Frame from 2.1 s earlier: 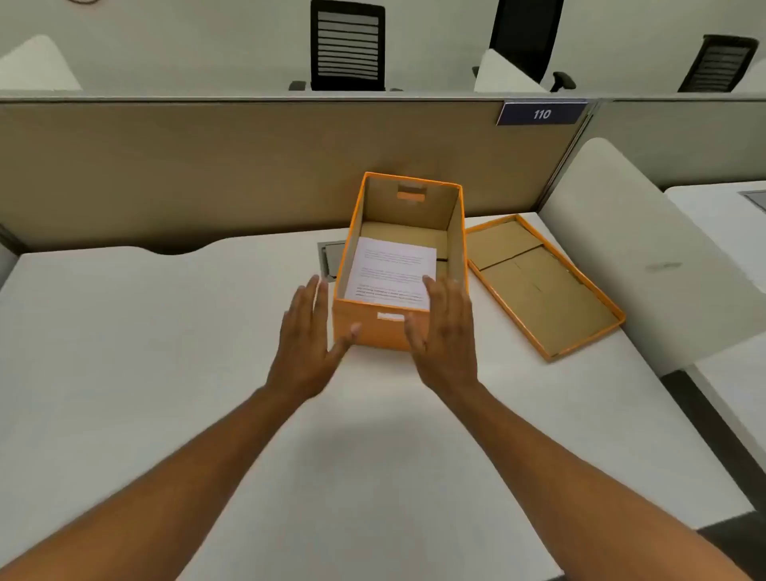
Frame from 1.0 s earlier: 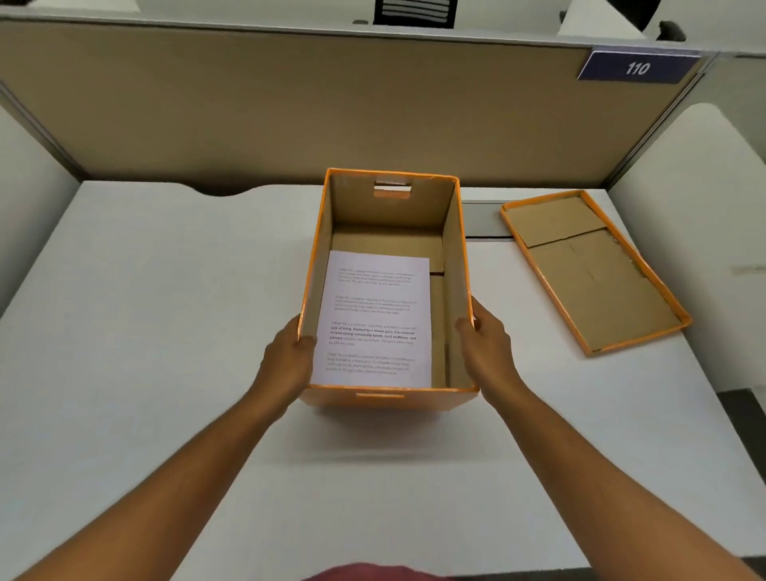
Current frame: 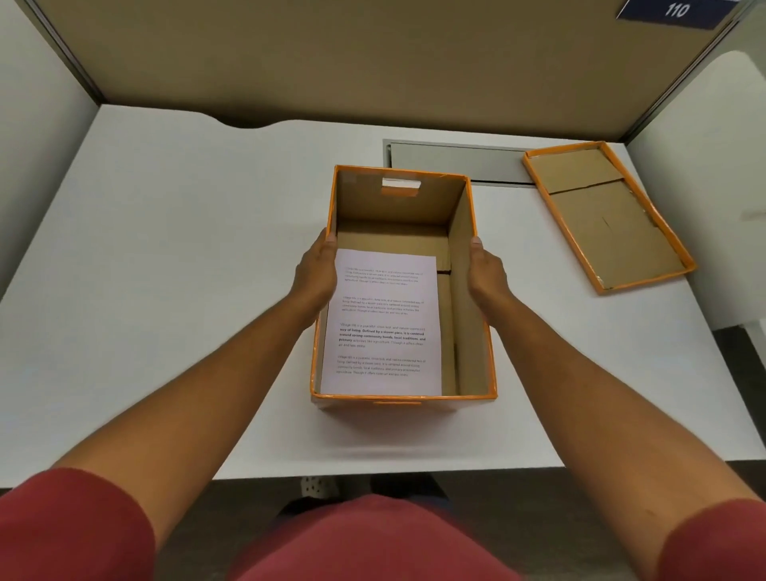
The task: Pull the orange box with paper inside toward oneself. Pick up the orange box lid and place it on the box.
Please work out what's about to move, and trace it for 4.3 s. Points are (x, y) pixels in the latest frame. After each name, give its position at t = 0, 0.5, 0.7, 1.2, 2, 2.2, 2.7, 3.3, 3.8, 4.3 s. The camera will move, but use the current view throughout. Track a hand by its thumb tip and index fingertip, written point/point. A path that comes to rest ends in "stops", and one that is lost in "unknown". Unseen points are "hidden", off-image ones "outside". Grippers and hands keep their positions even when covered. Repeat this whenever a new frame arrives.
orange cardboard box: (402, 287) (397, 314) (396, 315) (386, 318) stops
orange box lid: (606, 216) (606, 216) (606, 216) (606, 216) (577, 291) (557, 296) (556, 333) (557, 290) (521, 278) (449, 269)
left hand: (331, 233)/(331, 233) (319, 263)/(317, 255) (321, 264)/(316, 256) (469, 275)/(475, 246) (561, 304)/(541, 279) (571, 309)/(548, 282) (566, 356)/(542, 323) (713, 260)/(658, 230) (614, 262)/(593, 221) (437, 249)/(401, 214)
right hand: (476, 238)/(463, 269) (468, 264)/(457, 297) (470, 263)/(455, 295) (521, 268)/(515, 268) (579, 346)/(567, 338) (619, 299)/(643, 281) (632, 334)/(641, 316) (699, 258)/(694, 245) (586, 317)/(570, 318) (561, 291)/(560, 283)

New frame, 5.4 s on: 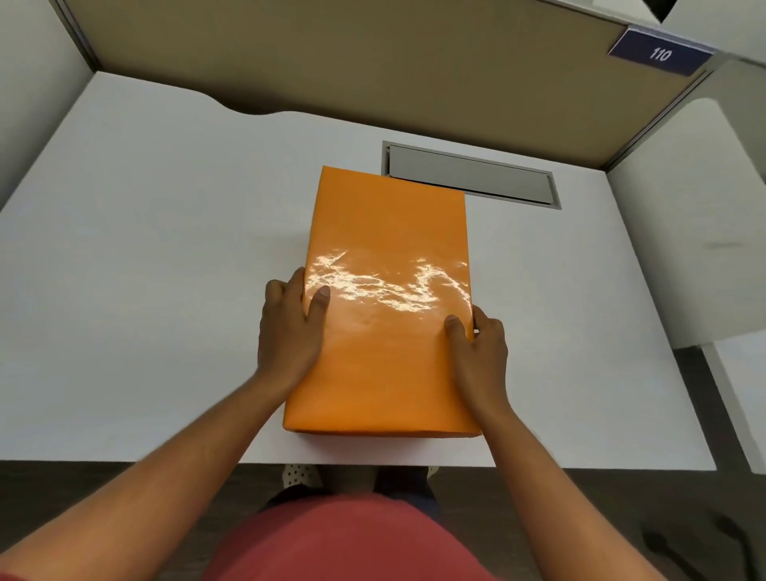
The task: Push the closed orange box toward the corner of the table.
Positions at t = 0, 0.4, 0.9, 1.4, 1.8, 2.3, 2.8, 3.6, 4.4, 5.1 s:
orange cardboard box: (383, 323) (383, 323) (383, 323) (383, 323) (387, 317) (385, 321) (386, 321) (389, 323) (372, 312) (104, 185)
orange box lid: (387, 303) (385, 304) (380, 310) (377, 309) (387, 308) (387, 307) (386, 307) (387, 308) (372, 298) (106, 156)
left hand: (321, 285)/(307, 268) (318, 273)/(297, 256) (324, 163)/(335, 163) (320, 159)/(324, 173) (327, 248)/(319, 246) (334, 274)/(309, 271) (347, 330)/(304, 305) (373, 264)/(340, 228) (332, 281)/(309, 277) (33, 126)/(43, 136)
right hand: (457, 314)/(466, 302) (459, 309)/(472, 301) (458, 182)/(449, 195) (456, 183)/(444, 209) (448, 271)/(455, 266) (447, 286)/(459, 285) (437, 337)/(469, 315) (421, 272)/(447, 241) (414, 287)/(431, 277) (144, 146)/(197, 153)

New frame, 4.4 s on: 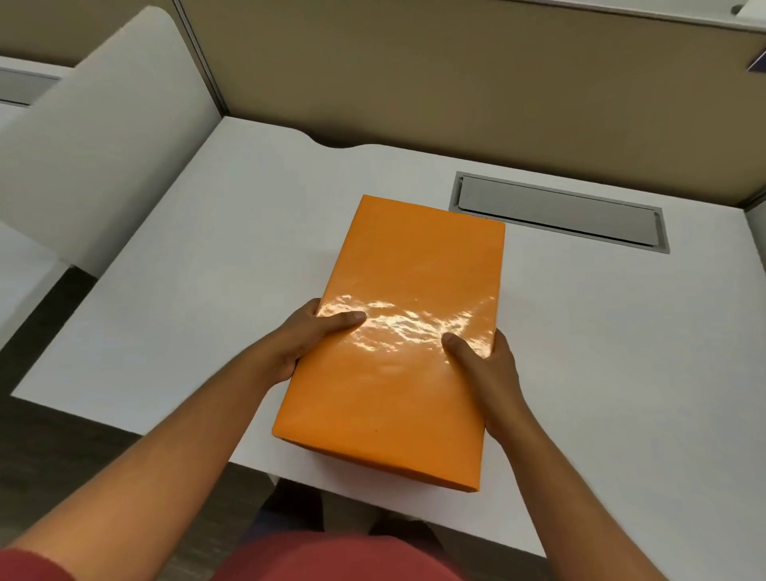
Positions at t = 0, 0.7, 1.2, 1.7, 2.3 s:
orange cardboard box: (405, 350) (197, 213) (187, 196) (177, 169) (193, 137)
orange box lid: (407, 335) (203, 189) (193, 173) (179, 149) (194, 109)
left hand: (364, 315)/(350, 305) (155, 167)/(165, 173) (145, 145)/(147, 153) (159, 172)/(169, 154) (182, 134)/(184, 113)
right hand: (447, 332)/(476, 321) (227, 182)/(272, 187) (215, 159)/(268, 169) (171, 184)/(200, 158) (192, 142)/(218, 121)

